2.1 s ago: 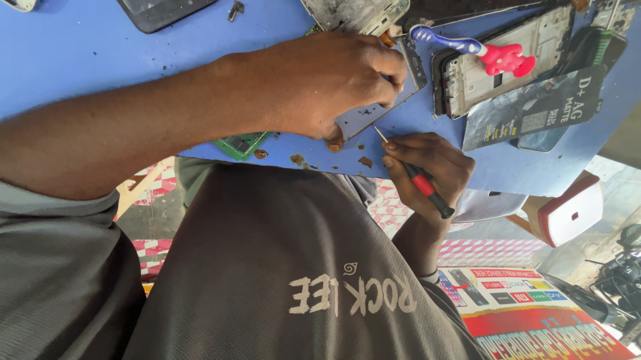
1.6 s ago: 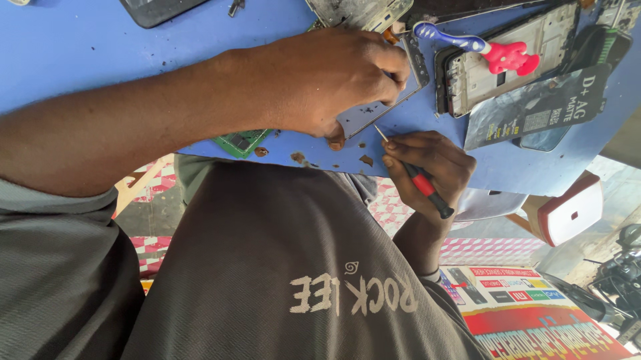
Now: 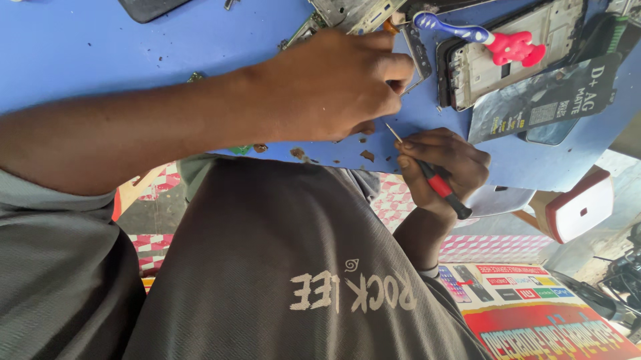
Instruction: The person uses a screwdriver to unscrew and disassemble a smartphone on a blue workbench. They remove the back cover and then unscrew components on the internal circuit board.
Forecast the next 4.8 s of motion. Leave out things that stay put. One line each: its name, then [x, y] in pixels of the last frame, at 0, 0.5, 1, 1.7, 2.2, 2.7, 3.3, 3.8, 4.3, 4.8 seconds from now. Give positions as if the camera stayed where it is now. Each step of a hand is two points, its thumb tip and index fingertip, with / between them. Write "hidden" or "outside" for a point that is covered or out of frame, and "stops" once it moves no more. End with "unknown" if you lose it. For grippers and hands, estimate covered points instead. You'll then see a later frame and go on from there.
red and black precision screwdriver: [432, 176] [433, 177] [447, 175] [469, 142] [493, 132] [512, 127] [411, 156] [423, 134] [433, 108] [432, 106]
clear phone touchscreen glass: [408, 68] [403, 62] [405, 60] [371, 104] [370, 103] [385, 85] [381, 82] stops
left hand: [369, 126]/[373, 109] [374, 120]/[375, 107] [371, 110]/[389, 92] [368, 98]/[372, 87] [373, 84]/[381, 83] [322, 122]/[341, 102] [324, 136]/[346, 98] [323, 140]/[346, 103] [324, 153]/[361, 113] [324, 151]/[356, 109]
right hand: [397, 152]/[410, 144] [398, 151]/[411, 143] [417, 147]/[429, 139] [466, 156]/[488, 108] [447, 198]/[525, 93] [552, 203]/[537, 88] [403, 151]/[419, 143] [409, 138]/[410, 128] [424, 116]/[411, 105] [422, 113]/[412, 111]

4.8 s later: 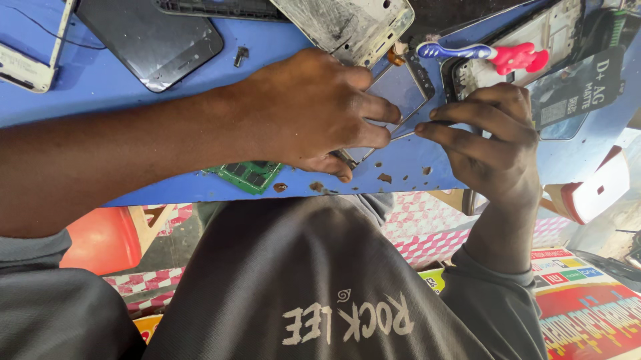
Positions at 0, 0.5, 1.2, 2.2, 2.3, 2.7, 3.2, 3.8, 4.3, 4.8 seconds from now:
red and black precision screwdriver: [443, 123] [440, 123] [435, 123] [415, 131] [414, 130] [411, 133] [405, 136] [406, 136] [403, 136] [400, 138]
left hand: [341, 181]/[369, 135] [341, 180]/[375, 137] [341, 179]/[379, 139] [340, 177]/[380, 139] [340, 178]/[382, 140] [342, 177]/[375, 138] [342, 176]/[369, 134] [343, 175]/[377, 137] [343, 174]/[383, 140] [341, 174]/[367, 137]
right hand: [434, 130]/[425, 130] [428, 132]/[420, 132] [435, 141]/[416, 134] [411, 147]/[396, 145] [411, 145]/[395, 144] [415, 154]/[393, 145] [400, 156]/[389, 145] [400, 149]/[395, 150] [392, 150]/[391, 148] [393, 158]/[378, 147]

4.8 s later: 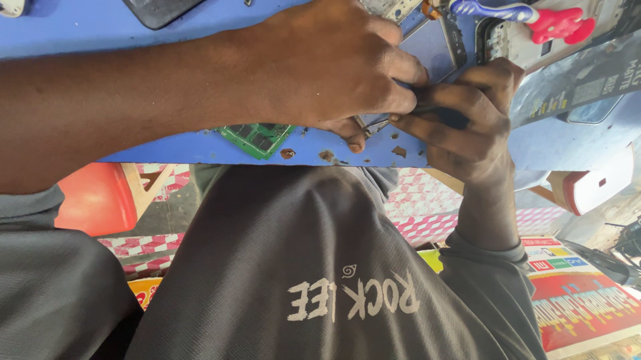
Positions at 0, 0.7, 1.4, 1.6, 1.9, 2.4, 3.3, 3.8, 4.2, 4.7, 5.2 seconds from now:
red and black precision screwdriver: [420, 108] [421, 108] [420, 108] [419, 108] [422, 109] [421, 109] [421, 108] [427, 112] [442, 116] [439, 114] [434, 114]
left hand: [353, 144]/[385, 105] [353, 141]/[392, 104] [353, 141]/[388, 105] [348, 141]/[381, 105] [355, 142]/[391, 106] [354, 143]/[389, 106] [356, 148]/[401, 106] [354, 148]/[405, 103] [357, 151]/[415, 104] [356, 154]/[409, 110] [350, 148]/[399, 105]
right hand: [409, 130]/[396, 116] [413, 139]/[401, 118] [414, 140]/[399, 116] [411, 141]/[396, 118] [417, 131]/[401, 119] [417, 130]/[401, 121] [416, 134]/[401, 120] [415, 131]/[405, 120] [426, 123]/[416, 124] [428, 139]/[414, 123] [425, 140]/[410, 123]

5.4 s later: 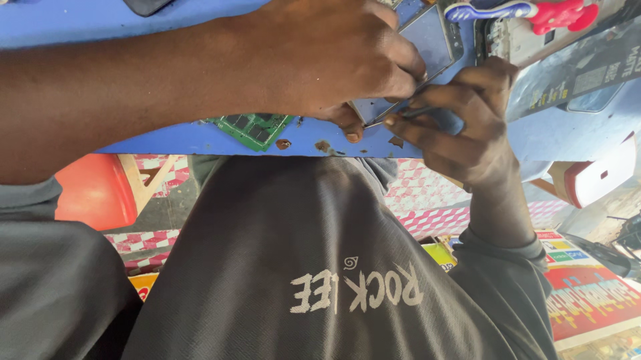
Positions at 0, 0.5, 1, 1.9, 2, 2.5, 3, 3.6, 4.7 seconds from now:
red and black precision screwdriver: [417, 111] [425, 107] [438, 101] [440, 102] [423, 110] [495, 114] [520, 137] [528, 147] [461, 164]
left hand: [351, 140]/[398, 98] [356, 140]/[415, 92] [356, 141]/[413, 93] [359, 150]/[415, 99] [359, 147]/[414, 96] [368, 139]/[376, 121] [378, 138]/[408, 114] [369, 143]/[387, 125] [365, 152]/[370, 117]
right hand: [409, 130]/[395, 123] [419, 125]/[404, 117] [416, 121]/[410, 115] [411, 115]/[408, 122] [417, 122]/[407, 124] [464, 113]/[464, 115] [516, 142]/[529, 121] [532, 165]/[537, 149] [417, 128]/[433, 117]

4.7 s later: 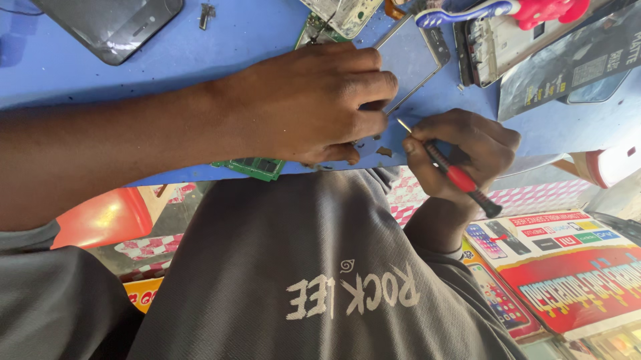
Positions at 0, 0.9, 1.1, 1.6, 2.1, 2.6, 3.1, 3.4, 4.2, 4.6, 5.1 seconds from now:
left hand: [351, 164]/[353, 130] [354, 161]/[357, 133] [354, 154]/[357, 128] [353, 156]/[363, 127] [350, 156]/[361, 125] [352, 153]/[361, 127] [347, 157]/[363, 125] [350, 156]/[359, 127] stops
right hand: [405, 135]/[419, 124] [410, 129]/[418, 124] [405, 133]/[418, 128] [396, 142]/[407, 133] [399, 135]/[413, 131] [398, 140]/[411, 134] [399, 134]/[413, 130] [399, 138]/[411, 132] [397, 139]/[411, 136] [395, 138]/[408, 133] [388, 143]/[407, 142]

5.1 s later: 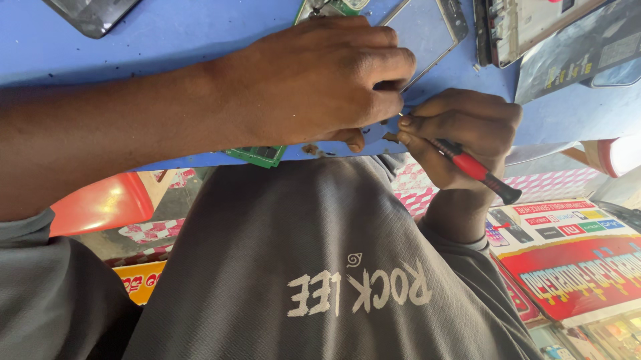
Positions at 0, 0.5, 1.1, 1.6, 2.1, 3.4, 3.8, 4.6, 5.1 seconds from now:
red and black precision screwdriver: [459, 158] [466, 155] [464, 157] [468, 152] [460, 155] [460, 184] [460, 188] [492, 157] [462, 125]
left hand: [357, 138]/[364, 111] [357, 144]/[368, 112] [355, 140]/[367, 111] [366, 135]/[376, 108] [360, 140]/[366, 111] [330, 170]/[347, 125] [325, 177]/[355, 127] [379, 108]/[376, 91] [373, 103]/[379, 84]
right hand: [395, 129]/[415, 128] [411, 124]/[422, 117] [407, 125]/[421, 125] [410, 122]/[424, 120] [394, 130]/[413, 123] [376, 149]/[402, 141] [386, 151]/[406, 146] [443, 113]/[456, 109] [439, 90]/[437, 83]

